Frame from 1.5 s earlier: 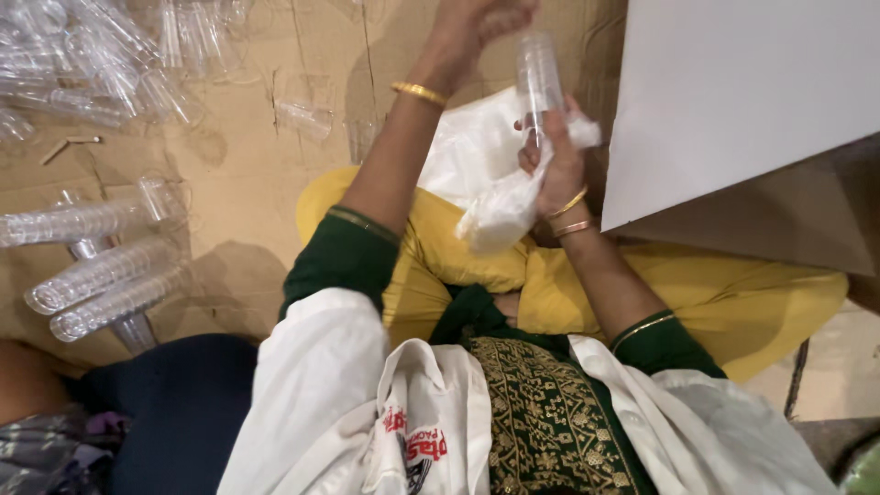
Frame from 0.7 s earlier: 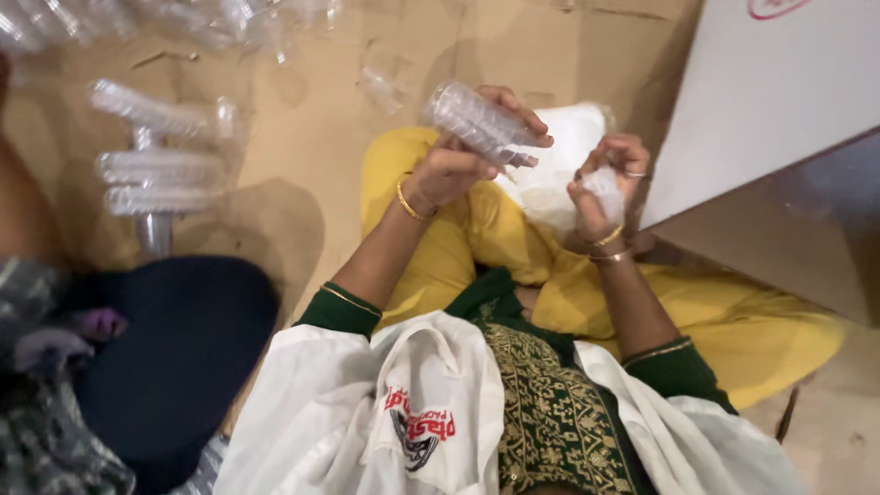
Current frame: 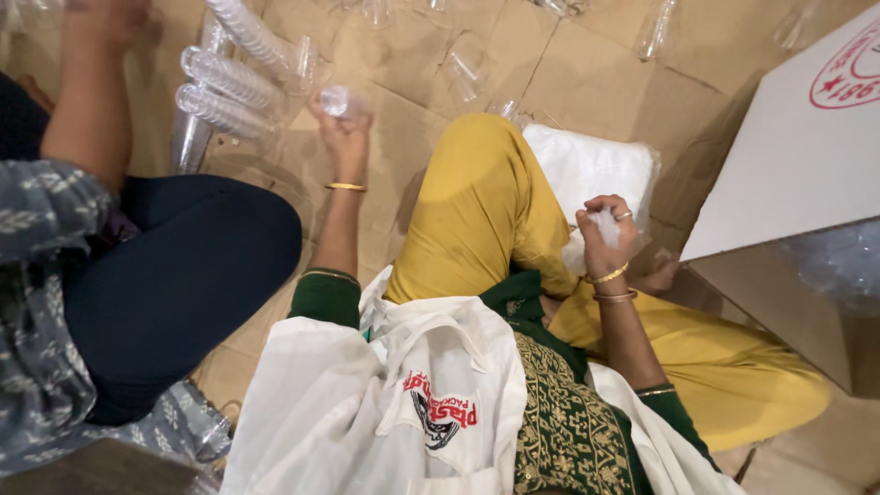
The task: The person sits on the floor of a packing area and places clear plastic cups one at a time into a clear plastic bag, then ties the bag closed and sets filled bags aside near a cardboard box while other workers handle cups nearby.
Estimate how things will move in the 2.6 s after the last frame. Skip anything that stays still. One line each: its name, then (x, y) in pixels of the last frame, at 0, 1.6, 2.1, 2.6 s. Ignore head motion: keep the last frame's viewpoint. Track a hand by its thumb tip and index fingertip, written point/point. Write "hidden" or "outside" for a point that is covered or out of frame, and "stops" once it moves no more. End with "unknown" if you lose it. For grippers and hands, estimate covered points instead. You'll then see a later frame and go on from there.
clear plastic bag: (591, 237) (593, 214) (617, 245) (606, 244)
stack of clear plastic cups: hidden (640, 114) (621, 158) (630, 156)
right hand: (580, 214)/(590, 208) (666, 127)/(614, 119) (639, 175)/(612, 167) (657, 172)/(623, 165)

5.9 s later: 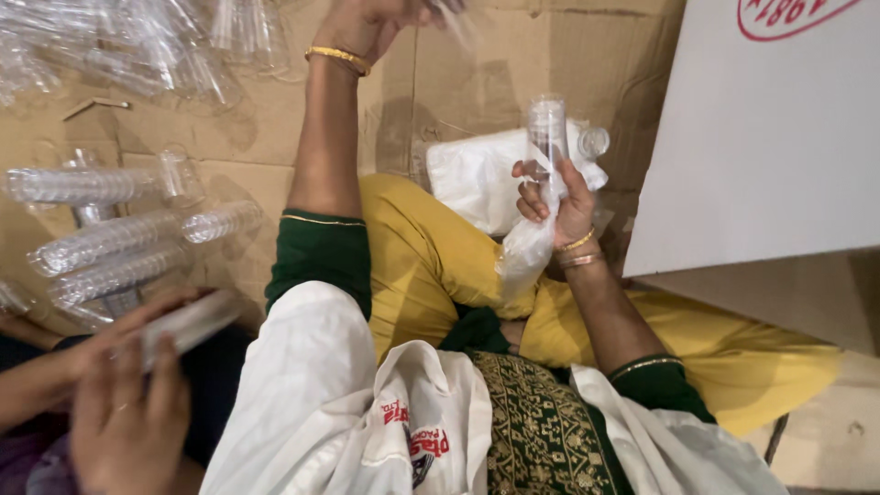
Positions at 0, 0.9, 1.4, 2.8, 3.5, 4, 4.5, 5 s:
clear plastic bag: (528, 247) (535, 256) (534, 258) (439, 284) (482, 295) (453, 305) (426, 302) (391, 336)
stack of clear plastic cups: (547, 138) (584, 145) (566, 172) (158, 408) (140, 281) (214, 259) (122, 411) (122, 411)
left hand: (425, 12)/(448, 1) (577, 145)/(612, 112) (518, 28)/(525, 22) (285, 279)/(234, 277) (208, 200)/(152, 223) (285, 204)/(226, 192) (339, 272)/(305, 240) (360, 325)/(340, 302)
right hand: (572, 161)/(534, 142) (626, 167)/(561, 166) (594, 175)/(542, 152) (452, 245)/(440, 218) (472, 238)/(480, 225) (451, 256)/(473, 248) (413, 242)/(434, 232) (396, 258)/(414, 244)

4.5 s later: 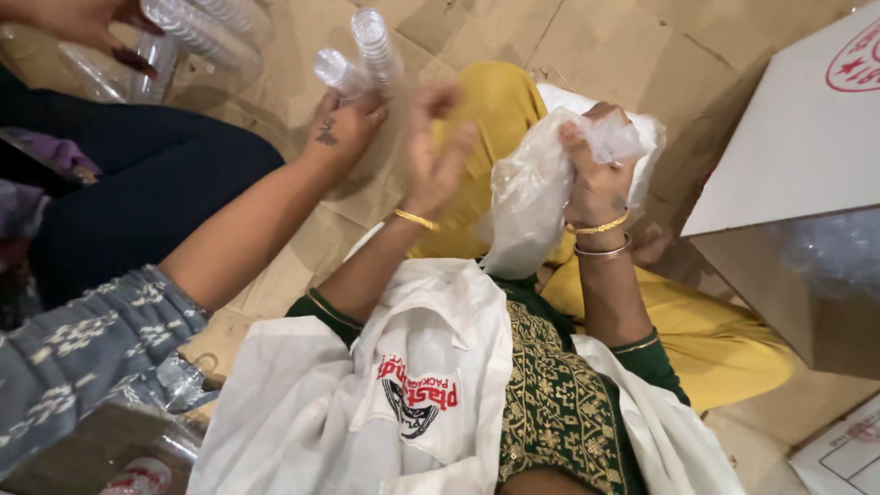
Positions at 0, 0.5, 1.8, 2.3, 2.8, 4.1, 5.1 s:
clear plastic bag: (536, 193) (522, 194) (481, 118) (470, 115) (478, 104) (495, 97) (627, 223)
left hand: (468, 131)/(447, 87) (528, 157)/(521, 127) (401, 123)/(415, 117) (402, 120)/(417, 114) (433, 109)/(440, 97) (439, 104)/(416, 95) (540, 168)/(527, 136)
right hand: (563, 127)/(585, 127) (563, 123)/(575, 124) (447, 41)/(457, 48) (449, 96)/(443, 72) (446, 77)/(455, 62) (463, 38)/(469, 41) (636, 178)/(600, 186)

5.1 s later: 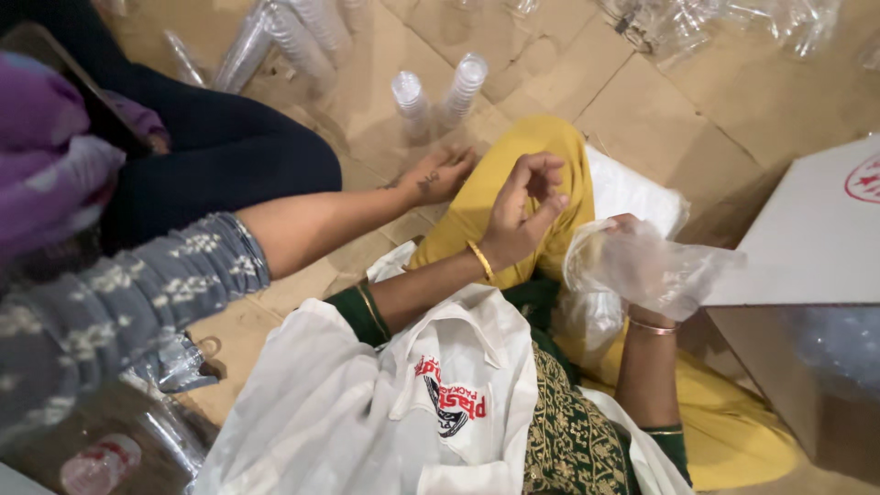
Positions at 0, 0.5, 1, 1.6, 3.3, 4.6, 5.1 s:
clear plastic bag: (639, 272) (601, 287) (550, 283) (554, 263) (568, 258) (569, 255) (580, 254)
stack of clear plastic cups: hidden hidden hidden (614, 193) (628, 208) (623, 197) (635, 198)
left hand: (562, 199)/(555, 165) outside (508, 39)/outside (620, 200)/(627, 163) (669, 47)/(667, 25) unknown
right hand: (655, 228)/(617, 231) (618, 234)/(573, 246) (574, 245)/(566, 248) (598, 220)/(601, 214) (621, 240)/(632, 220) (622, 237)/(619, 222) (638, 242)/(624, 227)

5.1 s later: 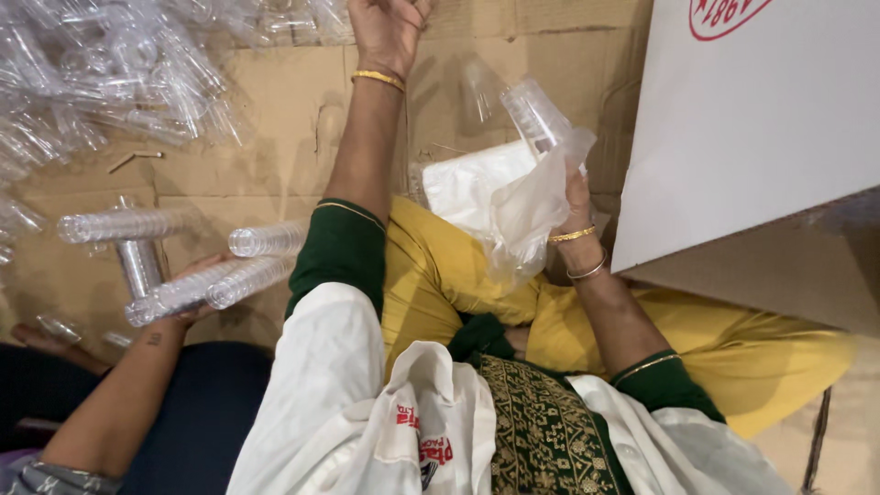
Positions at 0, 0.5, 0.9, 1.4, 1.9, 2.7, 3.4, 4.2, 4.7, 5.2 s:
clear plastic bag: (531, 209) (524, 218) (518, 219) (529, 235) (477, 291) (526, 241) (486, 286) (468, 337) (500, 321) (600, 352)
stack of clear plastic cups: (539, 121) (527, 127) (523, 134) (528, 165) (446, 244) (460, 240) (470, 236) (422, 346) (512, 317) (610, 259)
right hand: (572, 159)/(553, 151) (551, 173)/(541, 155) (545, 173)/(537, 148) (559, 191)/(554, 155) (481, 241)/(509, 178) (529, 207)/(524, 184) (487, 254)/(513, 218) (473, 289)/(505, 224) (536, 277)/(556, 229) (664, 230)/(564, 257)

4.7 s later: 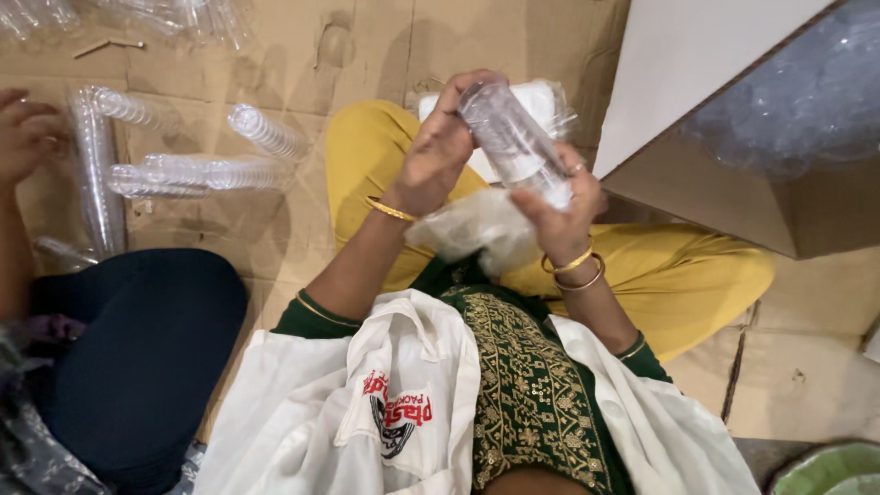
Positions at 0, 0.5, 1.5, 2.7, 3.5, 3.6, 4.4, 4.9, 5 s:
clear plastic bag: (478, 228) (564, 263) (482, 285) (443, 259) (495, 216) (502, 210) (522, 209) (512, 227) (507, 233)
stack of clear plastic cups: (516, 140) (595, 125) (474, 198) (280, 222) (297, 194) stops
left hand: (463, 137)/(487, 79) (553, 163)/(553, 151) (406, 169)/(431, 122) (305, 214)/(265, 204) (338, 210)/(321, 200) (379, 202)/(353, 184) (438, 144)/(381, 102) outside outside
right hand: (516, 184)/(537, 143) (625, 154)/(541, 174) (505, 223)/(496, 198) (467, 200)/(470, 205) (501, 162)/(507, 168) (509, 155)/(516, 160) (519, 155)/(525, 163) (510, 171)/(515, 176) (508, 176)/(513, 182)

